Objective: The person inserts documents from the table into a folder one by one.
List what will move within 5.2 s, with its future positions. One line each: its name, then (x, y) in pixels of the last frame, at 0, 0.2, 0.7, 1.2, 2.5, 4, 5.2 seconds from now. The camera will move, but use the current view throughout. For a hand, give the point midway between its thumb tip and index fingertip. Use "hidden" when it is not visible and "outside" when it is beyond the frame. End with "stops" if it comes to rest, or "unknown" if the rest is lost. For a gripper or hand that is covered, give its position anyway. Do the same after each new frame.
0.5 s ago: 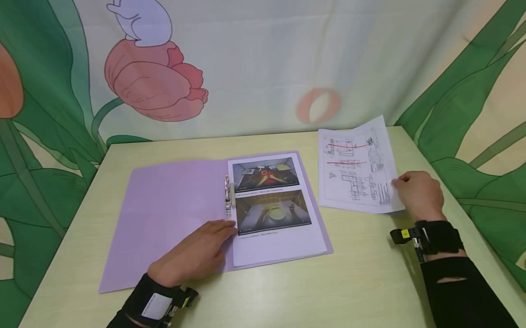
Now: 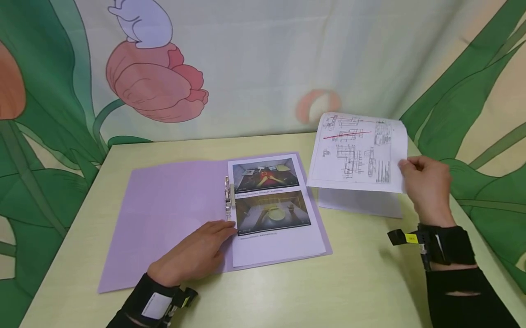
technical drawing sheet with red lines: (358, 149) (343, 146) (281, 180) (273, 202) (267, 206) stops
manual sheet with red highlights and two small photos: (359, 202) (359, 202) (359, 202) (359, 202) (359, 202) (355, 171) (355, 170)
right hand: (396, 160) (382, 160) (324, 196) (315, 209) (309, 215) (373, 195) (387, 194)

